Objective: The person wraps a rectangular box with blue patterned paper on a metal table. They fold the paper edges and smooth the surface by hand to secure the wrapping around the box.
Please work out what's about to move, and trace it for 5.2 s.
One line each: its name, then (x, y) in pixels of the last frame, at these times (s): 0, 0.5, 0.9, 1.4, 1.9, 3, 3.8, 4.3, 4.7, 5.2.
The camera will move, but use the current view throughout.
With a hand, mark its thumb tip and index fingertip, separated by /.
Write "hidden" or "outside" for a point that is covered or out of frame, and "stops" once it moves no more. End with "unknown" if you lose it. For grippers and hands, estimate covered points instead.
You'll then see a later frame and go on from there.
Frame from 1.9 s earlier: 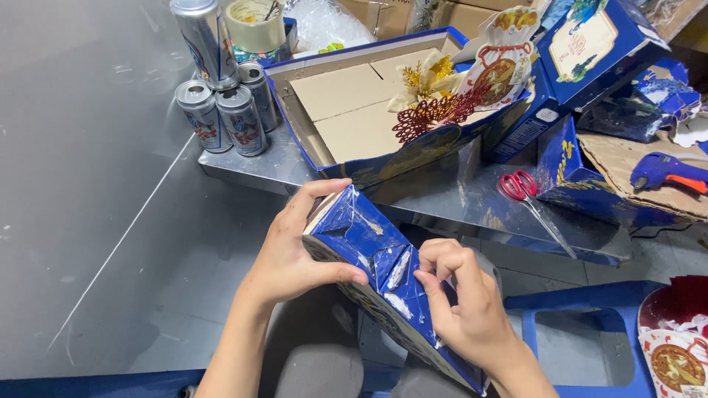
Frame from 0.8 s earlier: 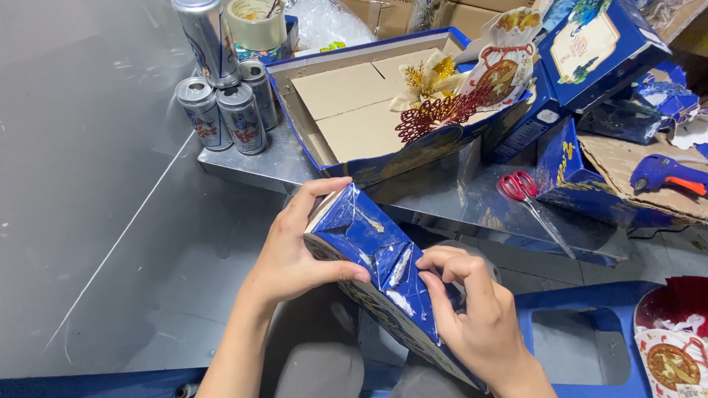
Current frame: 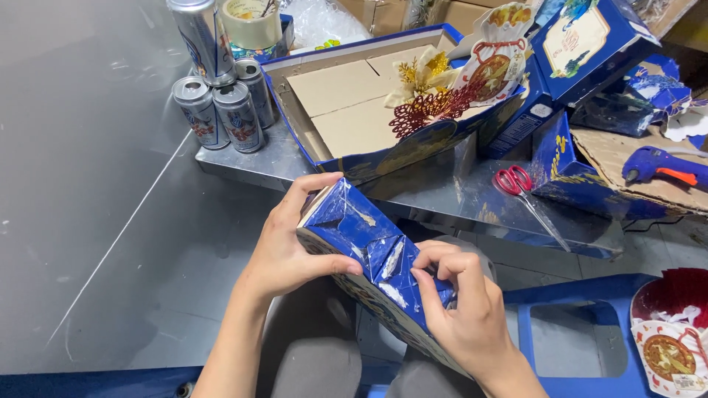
right hand: (418, 273)/(443, 280) (423, 271)/(438, 283) (420, 271)/(425, 268) (417, 276)/(433, 271) (426, 265)/(431, 280) (415, 265)/(423, 264) (431, 275)/(447, 295) (420, 273)/(435, 283) (434, 294)/(453, 312) (423, 298)/(446, 288)

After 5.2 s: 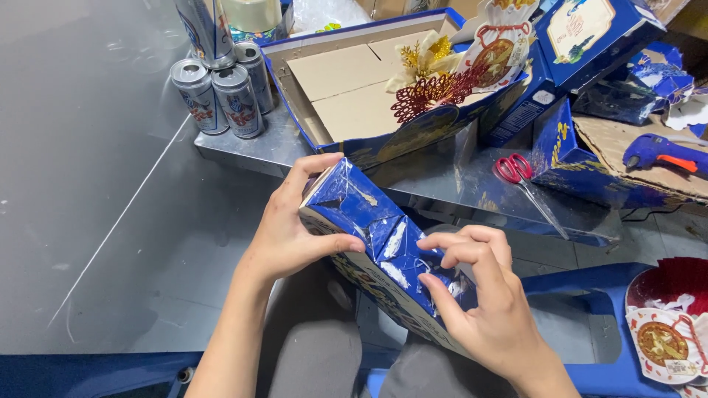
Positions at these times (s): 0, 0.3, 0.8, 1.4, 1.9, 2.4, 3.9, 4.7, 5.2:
right hand: (424, 279)/(448, 269) (423, 271)/(439, 272) (445, 294)/(467, 305) (571, 249)/(578, 246) (424, 274)/(425, 261) (425, 276)/(422, 268) (399, 291)/(418, 289) (401, 284)/(418, 288) (411, 277)/(430, 277)

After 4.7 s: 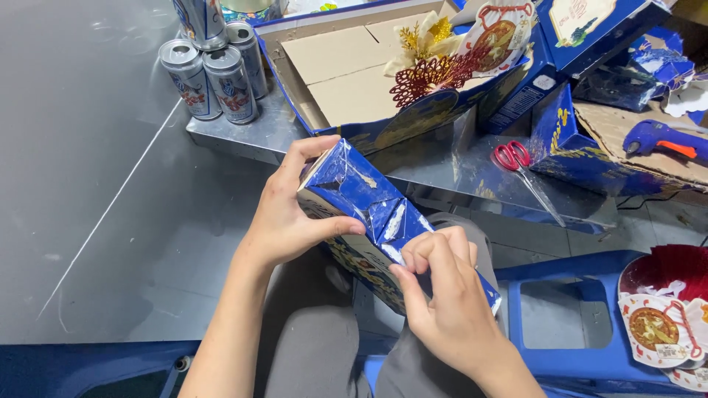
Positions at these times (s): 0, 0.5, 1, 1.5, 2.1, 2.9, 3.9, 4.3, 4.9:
right hand: (400, 270)/(418, 274) (411, 263)/(430, 263) (404, 262)/(414, 259) (434, 262)/(457, 267) (425, 266)/(460, 254) (447, 269)/(469, 275) (431, 281)/(428, 268) (432, 284)/(426, 265) (436, 283)/(436, 277)

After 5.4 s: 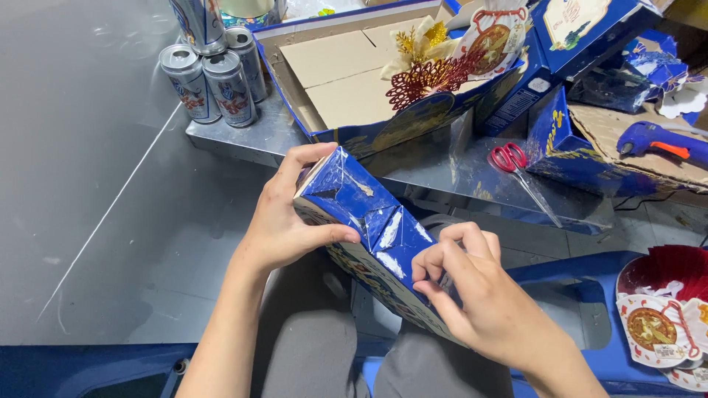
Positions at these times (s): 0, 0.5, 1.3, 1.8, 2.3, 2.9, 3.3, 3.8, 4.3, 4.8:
right hand: (422, 285)/(430, 281) (436, 298)/(450, 303) (432, 261)/(443, 256) (454, 261)/(467, 266) (427, 260)/(446, 259) (440, 256)/(445, 258) (446, 253)/(471, 258) (559, 221)/(571, 234) (447, 245)/(439, 203) (419, 247)/(412, 213)

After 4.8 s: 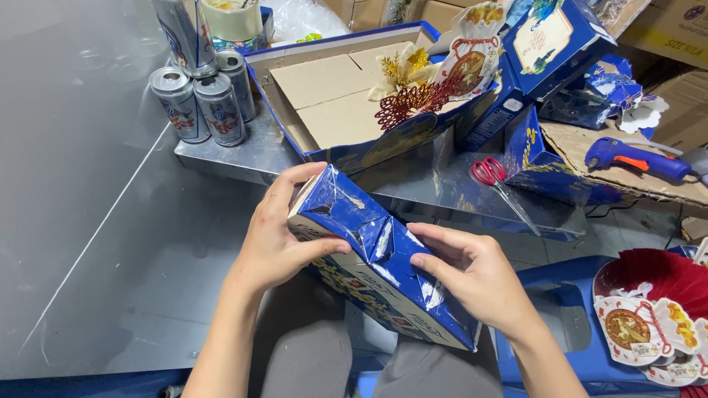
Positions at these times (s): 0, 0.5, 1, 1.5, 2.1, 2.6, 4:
right hand: (413, 260)/(404, 227) (413, 270)/(408, 228) (422, 262)/(411, 228) (420, 258)/(427, 260) (490, 260)/(508, 269) (522, 244)/(508, 227) (411, 255)/(415, 250)

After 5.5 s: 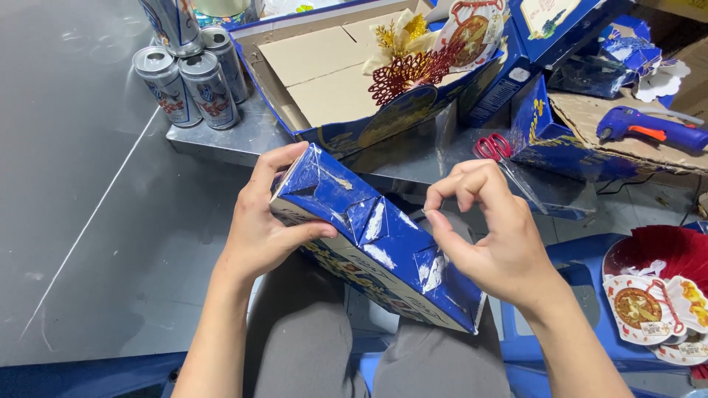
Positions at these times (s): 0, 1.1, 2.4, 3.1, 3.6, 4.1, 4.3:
right hand: (435, 213)/(470, 212) (386, 219)/(396, 211) (389, 211)/(389, 210) (389, 219)/(395, 216) (421, 196)/(438, 204) (404, 241)/(410, 234) (406, 240)/(412, 239)

